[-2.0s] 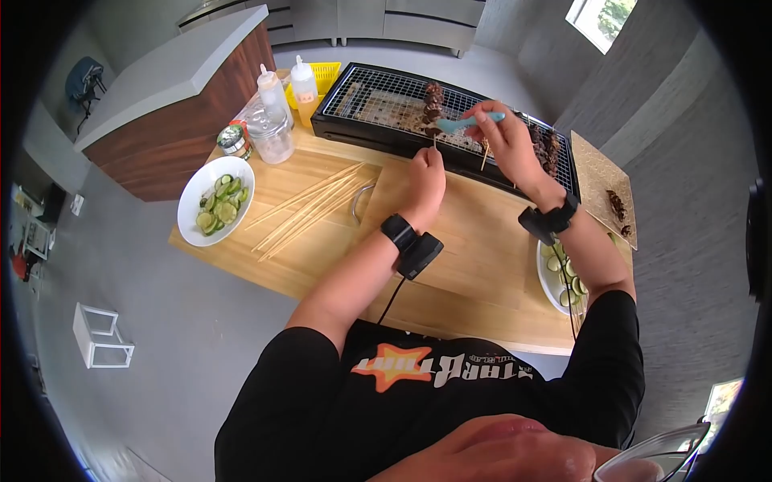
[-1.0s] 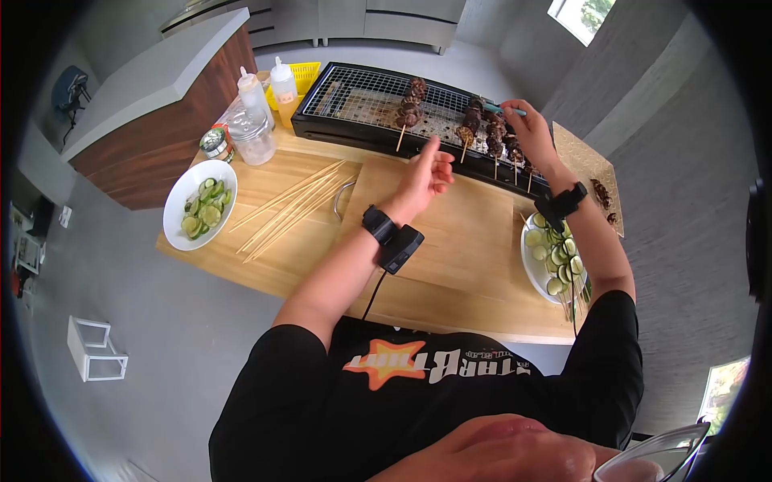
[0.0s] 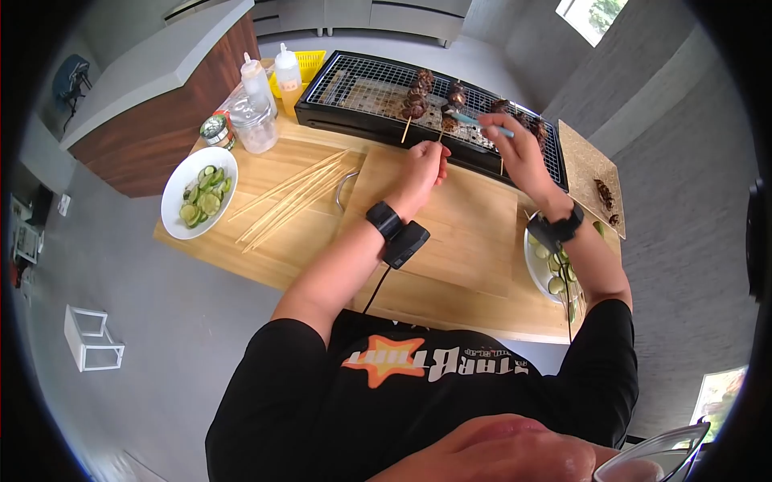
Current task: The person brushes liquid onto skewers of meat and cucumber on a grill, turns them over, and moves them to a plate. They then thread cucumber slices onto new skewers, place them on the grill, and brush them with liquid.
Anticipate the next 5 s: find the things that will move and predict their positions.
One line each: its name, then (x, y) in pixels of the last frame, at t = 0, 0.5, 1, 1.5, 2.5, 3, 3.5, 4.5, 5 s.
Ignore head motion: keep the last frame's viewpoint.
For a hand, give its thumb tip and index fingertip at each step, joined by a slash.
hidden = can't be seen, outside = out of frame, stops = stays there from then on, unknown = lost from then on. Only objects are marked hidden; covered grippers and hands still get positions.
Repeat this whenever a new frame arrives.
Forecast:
light blue basting brush: (478, 123) (492, 94) (461, 108) (535, 148) (521, 125) (521, 164) (533, 159) (562, 288) (549, 289)
meat skewer: (452, 106) (438, 105) stops
meat skewer: (499, 113) (499, 113) (499, 113) (499, 113) (496, 127) (492, 128) (498, 127) (471, 110) (470, 111)
left hand: (440, 143)/(447, 154) (433, 141)/(440, 152) (430, 137)/(432, 150) (434, 133)/(439, 152) (471, 157)/(474, 150) (472, 163)/(473, 156) (466, 158)/(464, 166) (462, 146)/(464, 159) (455, 142)/(458, 157)
right hand: (491, 129)/(485, 122) (510, 98)/(500, 93) (474, 113)/(466, 106) (558, 117)/(548, 132) (528, 128)/(524, 124) (546, 131)/(533, 148) (555, 158)/(542, 154) (586, 302)/(575, 293) (573, 305)/(561, 296)

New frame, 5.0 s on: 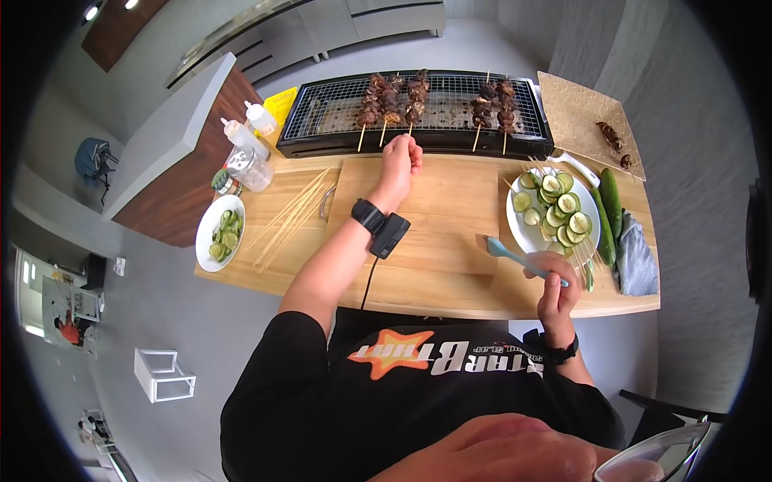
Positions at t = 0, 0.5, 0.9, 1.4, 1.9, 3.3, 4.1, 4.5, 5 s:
light blue basting brush: (520, 258) (520, 235) (520, 235) (538, 198) (460, 74) (462, 86) (538, 135) (537, 182) (520, 186)
meat skewer: (484, 105) (484, 105) (459, 100) (456, 101) (447, 100) (453, 103) (437, 98) (443, 99) (443, 100)
left hand: (406, 134)/(414, 146) (475, 137)/(476, 155) (452, 130)/(453, 142) (445, 131)/(447, 143) (446, 132)/(447, 145) (449, 135)/(448, 145) (439, 128)/(443, 142) stops
right hand: (552, 272)/(539, 264) (542, 274)/(533, 257) (542, 270)/(530, 255) (559, 224)/(551, 213) (463, 78)/(461, 72) (471, 85)/(466, 84) (569, 92)/(555, 102) (523, 125)/(518, 138) (503, 140)/(499, 148)

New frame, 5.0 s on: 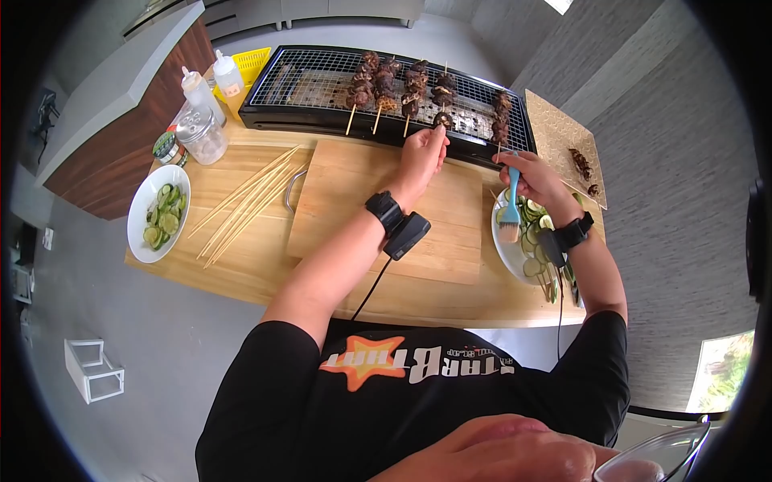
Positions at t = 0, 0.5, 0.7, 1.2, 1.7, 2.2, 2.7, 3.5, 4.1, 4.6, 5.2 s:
light blue basting brush: (511, 202) (475, 194) (493, 194) (503, 85) (509, 137) (522, 101) (507, 152) (512, 253) (491, 258) (526, 239) (438, 193)
meat skewer: (501, 119) (474, 110) (472, 111) (472, 111) (473, 113) (481, 121) (482, 120) (448, 53) (332, 73) stops
left hand: (444, 127)/(446, 146) (469, 145)/(475, 165) (467, 146)/(473, 165) (464, 148)/(468, 166) (465, 149)/(463, 166) (468, 152)/(461, 168) (469, 154)/(463, 169) (418, 98)/(421, 117) (316, 110)/(309, 124) (468, 236)/(464, 246) (444, 215)/(448, 225)
right hand: (504, 155)/(497, 161) (472, 148)/(467, 155) (482, 143)/(482, 158) (516, 82)/(511, 81) (533, 126)/(521, 131) (540, 101)/(531, 100) (527, 155)/(516, 151) (537, 288)/(526, 278) (508, 289)/(499, 281) (522, 301)/(529, 279) (588, 189)/(594, 185)

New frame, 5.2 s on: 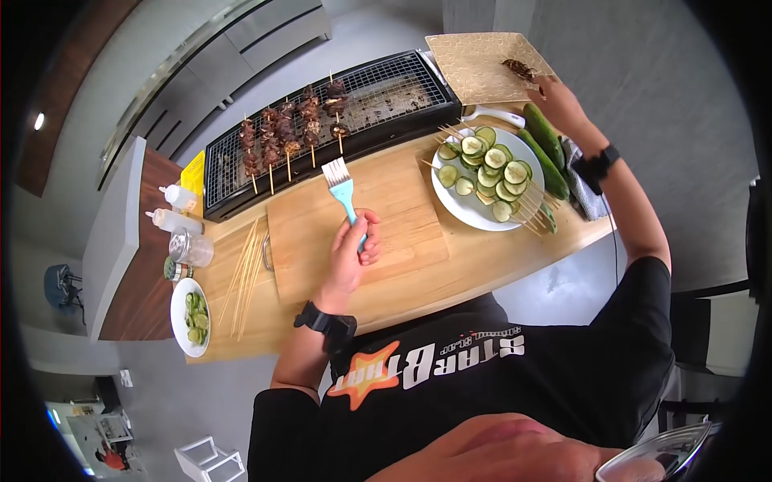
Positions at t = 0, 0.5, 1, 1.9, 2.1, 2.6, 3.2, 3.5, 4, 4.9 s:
light blue basting brush: (347, 204) (346, 203) (349, 198) (374, 182) (403, 160) (428, 59) (467, 82) (443, 63) (404, 84) (406, 241)
meat skewer: (522, 72) (523, 73) (431, 68) (398, 90) (398, 90) (398, 90) (378, 74) (380, 90) (374, 95) (338, 136)
left hand: (362, 218)/(375, 224) (358, 221)/(367, 224) (360, 224)/(368, 227) (375, 187)/(405, 174) (393, 161)/(428, 158) (383, 126)/(406, 133) (385, 116)/(393, 119) (383, 126)/(389, 131) (381, 128)/(390, 133) (352, 195)/(365, 187)
right hand: (530, 93)/(536, 84) (550, 93)/(557, 103) (471, 91)/(470, 103) (408, 232)/(371, 202) (428, 192)/(394, 175) (432, 62)/(426, 53) (482, 87)/(471, 75) (455, 65)/(446, 55) (415, 93)/(404, 83) (435, 266)/(410, 253)

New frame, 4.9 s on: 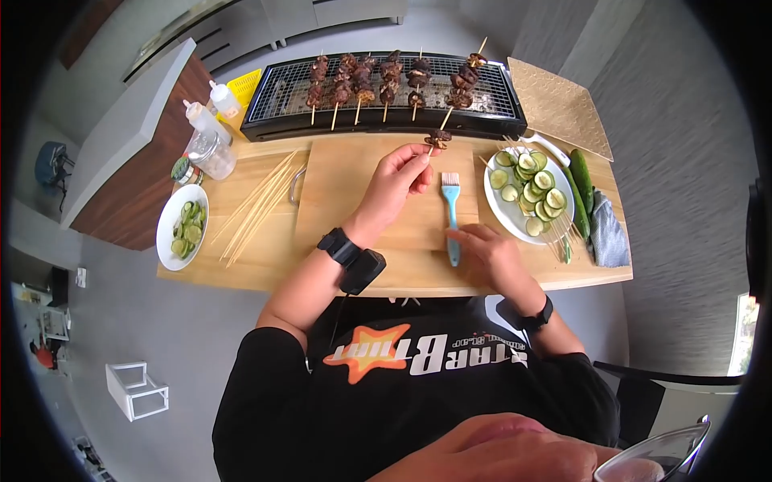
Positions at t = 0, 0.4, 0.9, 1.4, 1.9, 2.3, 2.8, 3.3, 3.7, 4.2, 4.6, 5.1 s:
meat skewer: (364, 81) (364, 81) (364, 81) (364, 81) (364, 81) (364, 81) (364, 81) (364, 81) (364, 81) (364, 81) (363, 80) (401, 85)
meat skewer: (390, 80) (390, 80) (390, 80) (390, 80) (390, 80) (390, 80) (390, 80) (390, 80) (390, 80) (384, 80) (388, 78) (426, 72)
meat skewer: (419, 81) (419, 81) (419, 81) (419, 81) (419, 81) (416, 79) (546, 75) (568, 119) (557, 112) stops
meat skewer: (458, 96) (460, 116) (476, 123) (565, 101) (539, 104) stops
left hand: (426, 157)/(439, 155) (437, 183)/(445, 188) (450, 201)/(454, 211) (449, 201)/(452, 210) (448, 200)/(452, 209) (446, 197)/(451, 209) (447, 199)/(452, 208) (447, 198)/(452, 209) (445, 197)/(451, 209) (447, 201)/(452, 211) (446, 206)/(452, 210) (446, 209)/(454, 211)
right hand: (470, 251)/(455, 230) (446, 200)/(442, 184) (461, 190)/(453, 195) (577, 124)/(572, 124) (522, 115)/(524, 108) (415, 108)/(411, 118) (554, 104)/(551, 116) (586, 126)/(592, 129) (400, 111)/(403, 125) (353, 108)/(345, 122) (352, 109)/(347, 117) (432, 109)/(425, 115)

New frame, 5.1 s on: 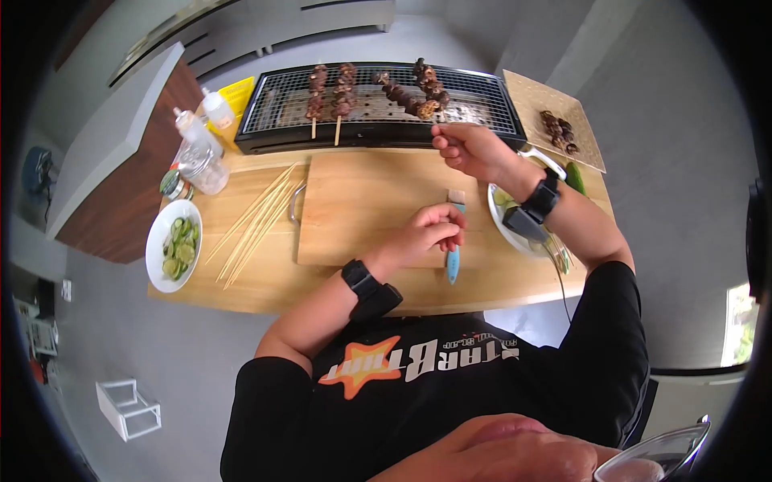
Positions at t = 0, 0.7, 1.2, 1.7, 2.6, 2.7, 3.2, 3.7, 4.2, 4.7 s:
meat skewer: (344, 93) (344, 93) (344, 93) (344, 93) (344, 93) (344, 93) (346, 92) (517, 83) (563, 127) (564, 130)
meat skewer: (405, 99) (549, 119) (540, 120) (538, 120) (538, 120) (538, 120) (538, 120) (538, 120) hidden hidden
meat skewer: (431, 86) (569, 127) (560, 125) (560, 127) (560, 127) (560, 127) (560, 127) (560, 127) hidden hidden
meat skewer: (316, 93) (316, 93) (316, 93) (316, 93) (316, 93) (317, 92) (324, 90) (510, 74) (559, 118) (557, 117)
left hand: (457, 228)/(463, 230) (456, 227)/(463, 228) (457, 227)/(462, 228) (457, 227)/(462, 229) (319, 117)/(306, 120) (319, 119)/(318, 130) (341, 117)/(350, 122) (514, 117)/(518, 125) (562, 144)/(562, 158) (565, 152)/(561, 161)
right hand: (442, 126)/(436, 132) (574, 145)/(570, 152) (568, 144)/(564, 158) (557, 200)/(555, 210) (508, 281)/(506, 285) (510, 280)/(508, 285) (517, 280)/(509, 284) (526, 274)/(519, 281) (538, 267)/(532, 274) (539, 268)/(533, 275)

